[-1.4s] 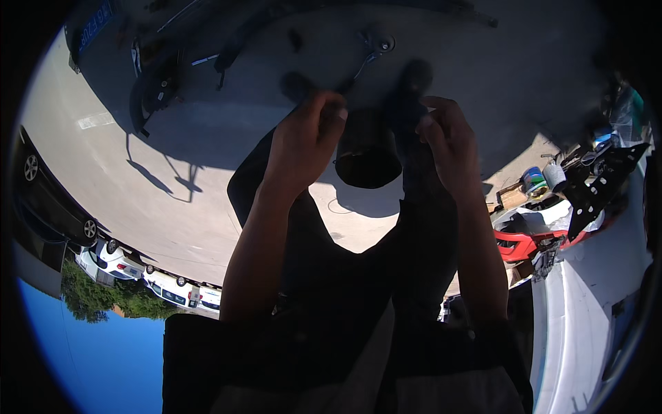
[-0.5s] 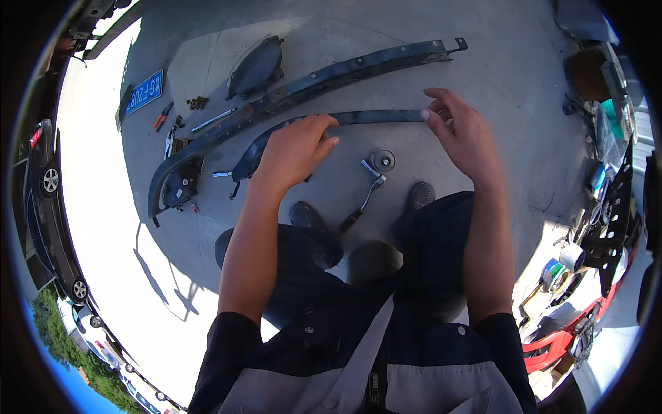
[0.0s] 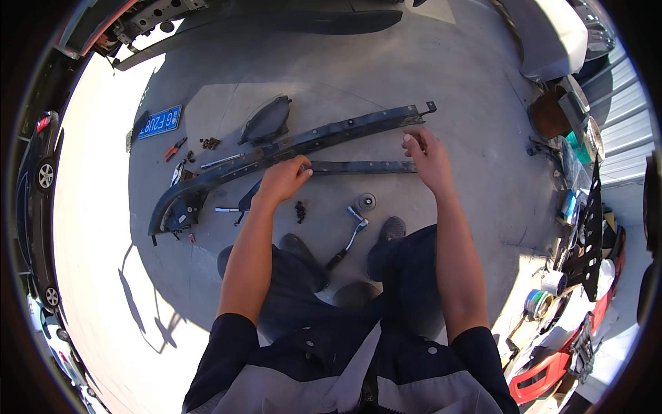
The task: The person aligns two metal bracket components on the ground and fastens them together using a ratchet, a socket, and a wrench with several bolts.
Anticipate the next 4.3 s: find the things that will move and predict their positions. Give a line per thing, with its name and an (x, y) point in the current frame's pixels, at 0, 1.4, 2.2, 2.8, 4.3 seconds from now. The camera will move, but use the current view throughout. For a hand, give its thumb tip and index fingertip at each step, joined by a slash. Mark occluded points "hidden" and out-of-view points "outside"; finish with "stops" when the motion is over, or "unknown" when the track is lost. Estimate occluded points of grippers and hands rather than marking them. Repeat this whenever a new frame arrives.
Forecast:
shorter curved metal bracket: (323, 168) (306, 163) (320, 131) (296, 66) (269, 76)
left hand: (310, 173)/(306, 167) (323, 166)/(325, 158) (321, 144)/(317, 125) (299, 112)/(280, 93) (348, 110)/(343, 92)
right hand: (406, 138)/(405, 134) (358, 150)/(357, 136) (386, 122)/(385, 121) (400, 100)/(401, 90) (395, 82)/(413, 57)

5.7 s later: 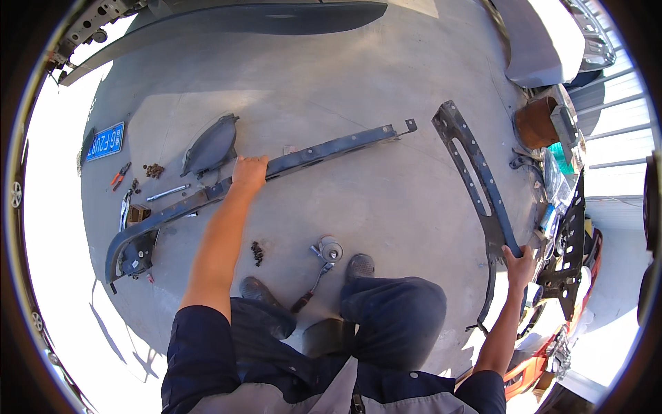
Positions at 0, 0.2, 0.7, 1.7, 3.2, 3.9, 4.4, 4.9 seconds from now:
shorter curved metal bracket: (492, 202) (494, 213) (458, 220) (416, 210) (402, 221) (395, 213) stops
longer curved metal bracket: (228, 186) (227, 196) (207, 227) (204, 234) (183, 241) (178, 245) (178, 244) (192, 240)
left hand: (263, 183)/(261, 165) (257, 196)/(257, 179) (212, 239)/(211, 224) (309, 234)/(307, 217) (292, 240)/(293, 223) (295, 224)/(296, 219) (296, 226)/(299, 218) (309, 234)/(310, 201)
right hand: (506, 248)/(520, 252) (504, 254)/(517, 260) (477, 242)/(491, 237) (426, 222)/(427, 207) (422, 229)/(416, 213) (414, 219)/(410, 208) (410, 222)/(408, 211) (404, 224)/(405, 212)

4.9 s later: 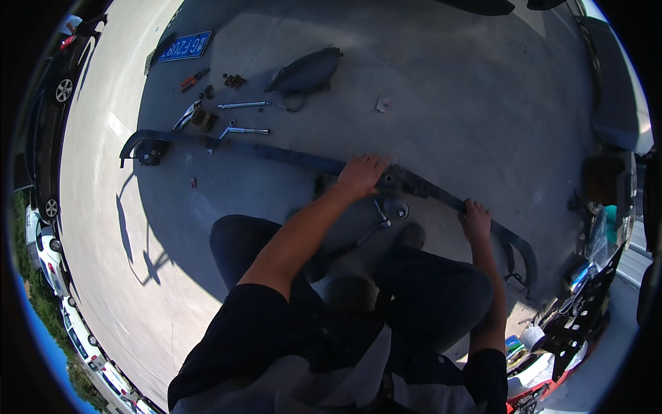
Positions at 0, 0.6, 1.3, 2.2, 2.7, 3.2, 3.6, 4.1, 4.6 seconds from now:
shorter curved metal bracket: (460, 205) (460, 208) (460, 212) (457, 211) (452, 215) (456, 210) (453, 212) stops
longer curved metal bracket: (259, 152) (244, 150) (267, 157) (282, 157) (239, 146) (237, 153) (237, 142) (274, 157) (278, 156)
left hand: (374, 190)/(387, 158) (385, 194)/(400, 168) (378, 206)/(387, 184) (378, 203)/(387, 176) (383, 207)/(392, 176) (383, 206)/(390, 183) (379, 204)/(385, 181) (376, 205)/(380, 185) (368, 201)/(371, 176)
right hand: (461, 217)/(467, 206) (465, 213)/(466, 208) (462, 219)/(462, 210) (458, 221)/(462, 210) (456, 228)/(457, 213) (461, 219)/(460, 203) (454, 220)/(453, 203) (454, 219)/(455, 210) (455, 220)/(457, 209)

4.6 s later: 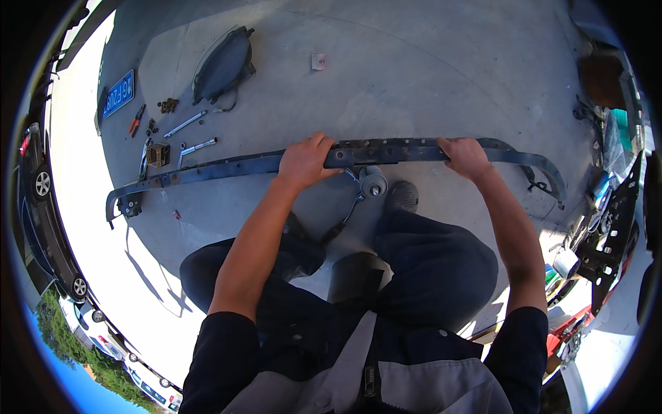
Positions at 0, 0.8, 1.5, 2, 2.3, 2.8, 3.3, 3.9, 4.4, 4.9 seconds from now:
longer curved metal bracket: (222, 169) (220, 172) (220, 170) (221, 171) (221, 173) (225, 175) (224, 174) (225, 177) stops
left hand: (337, 172)/(330, 145) (340, 176)/(335, 129) (339, 172)/(332, 144) (336, 173)/(329, 132) (335, 181)/(332, 154) (337, 179)/(333, 156) (337, 178)/(330, 160) (333, 182)/(328, 163) stops
right hand: (448, 160)/(446, 147) (449, 153)/(447, 141) (444, 155)/(441, 141) (443, 171)/(442, 154) (450, 159)/(446, 145) (447, 172)/(444, 156) (446, 167)/(444, 156) (444, 166)/(445, 158) stops

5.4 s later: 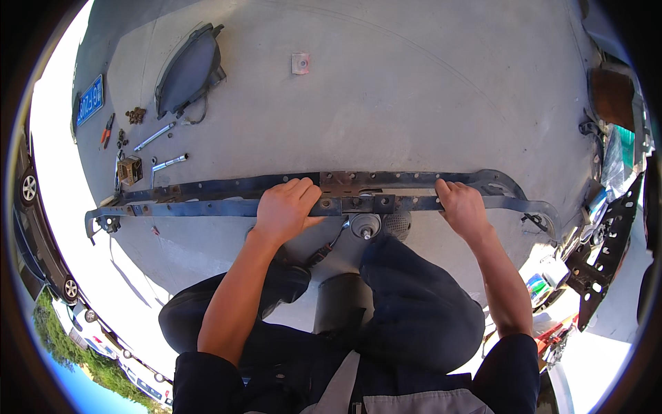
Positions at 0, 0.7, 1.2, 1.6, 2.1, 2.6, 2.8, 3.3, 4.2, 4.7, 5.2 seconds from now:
longer curved metal bracket: (199, 199) (185, 190) (185, 190) (185, 190) (185, 190) (185, 190) (185, 190) (185, 190) (220, 207) stops
ratchet wrench: (332, 243) (332, 243) (340, 228) (343, 246) (372, 262) (471, 171) (450, 154) (421, 172) (384, 157) (404, 156) (420, 157)
deep chrome socket: hidden hidden (350, 196) (344, 206) (376, 182) (396, 64) (389, 104) (369, 121) (339, 145) (371, 151) (371, 136)
left hand: (319, 218)/(313, 199) (333, 227)/(328, 212) (333, 241)/(332, 237) (343, 263)/(347, 255) (380, 276)/(378, 267) (404, 220)/(409, 206) (348, 206)/(357, 204) (332, 202)/(333, 202) (295, 194)/(312, 171) stops
right hand: (443, 201)/(445, 195) (458, 223)/(465, 210) (413, 230)/(415, 222) (435, 221)/(437, 215) (520, 242)/(520, 228) (479, 225)/(484, 219) (469, 193)/(477, 184) (442, 202)/(445, 190) (364, 157)/(388, 165) (378, 155)/(399, 166) (396, 156)/(416, 159)

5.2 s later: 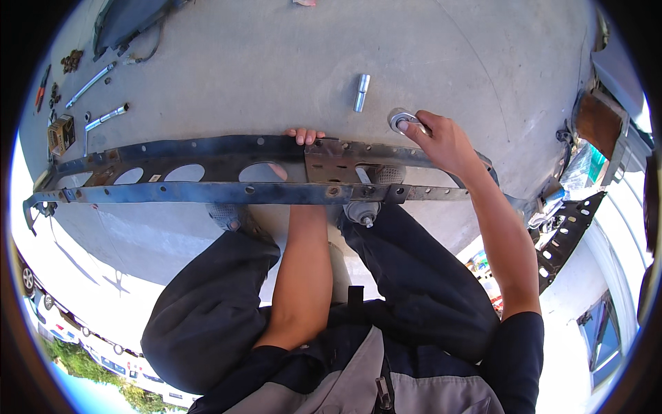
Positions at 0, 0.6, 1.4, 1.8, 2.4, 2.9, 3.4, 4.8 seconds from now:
shorter curved metal bracket: (426, 174) (426, 174) (426, 174) (426, 174) (426, 174) (428, 165) (438, 169) (429, 160)
longer curved metal bracket: (171, 175) (168, 178) (166, 172) (163, 168) (160, 175) (162, 168) (160, 176) (157, 179)
ratchet wrench: (426, 131) (393, 131) (425, 138) (431, 132) stops
left hand: (270, 157)/(289, 134) (267, 160)/(287, 135) (270, 159)/(283, 132) (263, 157)/(281, 130) (269, 149)/(280, 131) (269, 142)/(278, 126) (272, 145)/(279, 139) (277, 142)/(285, 139)
right hand: (402, 127)/(419, 131) (390, 136)/(390, 127) (409, 136)/(406, 123) (419, 137)/(418, 128) (428, 198)/(440, 185) (442, 190)/(456, 179) (450, 193)/(463, 183) (446, 179)/(459, 169)

